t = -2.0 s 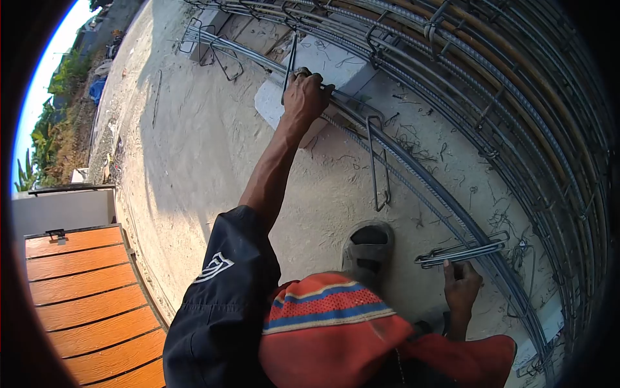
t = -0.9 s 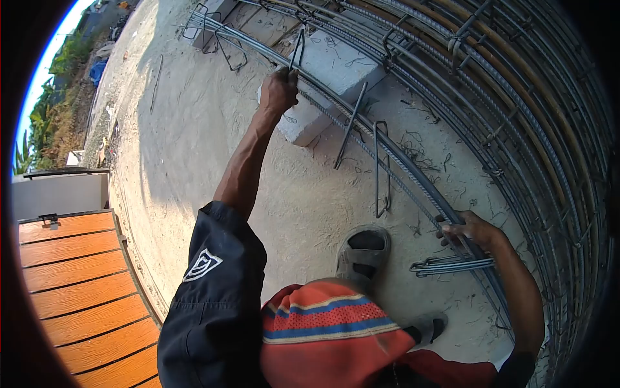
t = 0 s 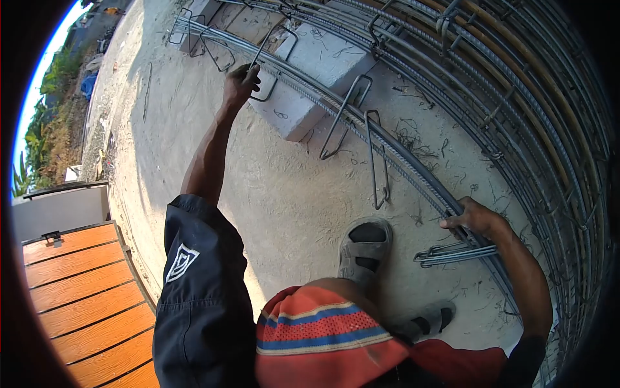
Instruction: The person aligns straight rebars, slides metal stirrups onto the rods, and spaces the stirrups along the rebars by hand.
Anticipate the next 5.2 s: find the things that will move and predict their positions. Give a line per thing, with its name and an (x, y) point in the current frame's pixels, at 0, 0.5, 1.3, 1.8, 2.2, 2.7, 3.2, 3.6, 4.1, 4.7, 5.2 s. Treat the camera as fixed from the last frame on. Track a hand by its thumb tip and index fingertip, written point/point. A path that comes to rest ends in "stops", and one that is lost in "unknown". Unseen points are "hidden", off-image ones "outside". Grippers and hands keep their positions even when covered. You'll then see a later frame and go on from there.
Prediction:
bundle of straight rebars: (407, 163) (411, 171) (425, 195) (425, 195) (425, 195) (425, 195) (425, 195) (425, 195) (448, 220) (457, 227) (463, 240)
rectangular metal stirrup: (377, 158) (377, 158) (429, 196) (440, 208) (427, 207) stops
rectangular metal stirrup: (455, 255) (455, 255) (455, 255) (463, 248) (469, 256) (497, 277) (491, 278) stops
rectangular metal stirrup: hidden hidden hidden hidden (476, 267) (507, 300) (503, 301) (501, 304) (501, 304) (513, 306) (518, 314)
rectangular metal stirrup: hidden hidden hidden hidden (476, 269) (507, 301) (504, 302) (504, 305) (504, 305) (517, 311) (524, 321)
rectangular metal stirrup: hidden hidden hidden (518, 280) (518, 280) (518, 280) (518, 280) (522, 284) (532, 330) (537, 323) (537, 323)
left hand: (258, 66)/(257, 70) (343, 142)/(330, 128) (428, 215)/(425, 211) (450, 247)/(454, 239) (465, 266)/(467, 256) (490, 293)/(488, 288) (481, 291)/(480, 280) (494, 291)/(499, 283) (480, 274)/(500, 246) (478, 273)/(490, 248) (476, 270)/(490, 247)
right hand: (441, 227)/(454, 214) (443, 225)/(452, 216) (506, 290)/(524, 269) (461, 255)/(456, 257) (472, 266)/(466, 266) (504, 299)/(503, 298) (505, 308)/(508, 305) (524, 315)/(531, 315) (526, 342)/(528, 343) (507, 320)/(503, 317) (521, 328)/(519, 327)

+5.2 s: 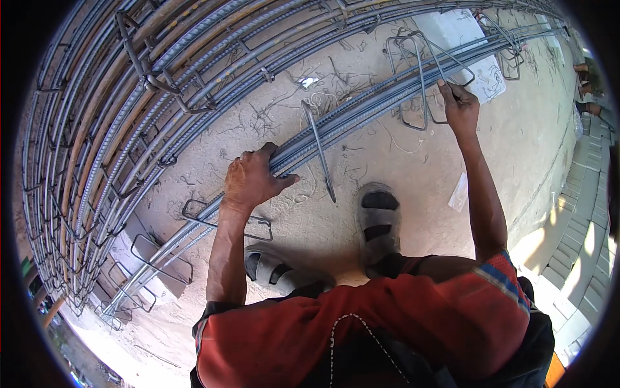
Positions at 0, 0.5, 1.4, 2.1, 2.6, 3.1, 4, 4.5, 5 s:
bundle of straight rebars: (315, 139) (335, 128) (388, 95) (412, 82) (429, 76) (437, 78) (428, 77) (436, 75) (426, 86)
rectangular metal stirrup: (429, 78) (440, 76) (444, 64) (451, 64) (460, 61) (469, 57) (474, 61) stops
rectangular metal stirrup: (441, 60) (441, 60) (457, 43) (469, 48) (482, 43) (497, 37) (511, 35) hidden hidden
bunch of metal stirrups: (504, 45) (504, 45) (504, 45) (504, 45) (504, 45) (504, 45) (507, 38) (502, 38) (521, 41)
left hand: (294, 179)/(274, 152) (288, 179)/(272, 153) (314, 126)/(300, 115) (424, 84)/(399, 93) (443, 81)/(425, 92) (451, 84)/(427, 95) (433, 86)/(418, 95) (431, 87)/(416, 92) (425, 96)/(407, 97)
right hand: (440, 84)/(440, 84) (461, 86)/(465, 83) (469, 66)/(472, 63) (479, 70)/(478, 62) (491, 67)/(491, 66) (501, 64)/(505, 68) (517, 56)/(526, 49) (521, 51)/(521, 38) (537, 50)/(553, 56)

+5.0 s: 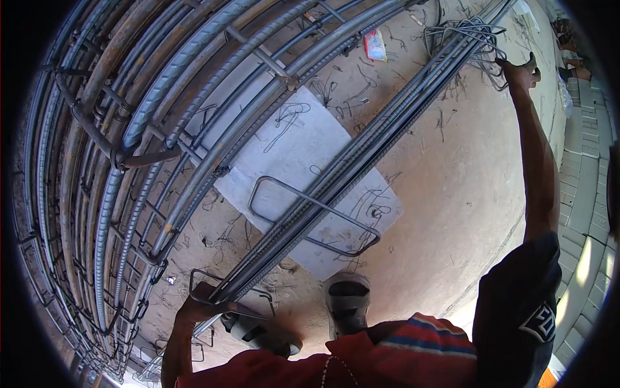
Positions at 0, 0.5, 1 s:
bundle of straight rebars: (266, 252) (239, 279) (230, 292)
bunch of metal stirrups: (467, 47) (453, 75) (453, 75)
left hand: (234, 308)/(228, 301) (222, 299)/(226, 291) (201, 294)/(213, 281)
right hand: (499, 56)/(530, 57) (357, 285)/(362, 273) (268, 326)/(266, 316)

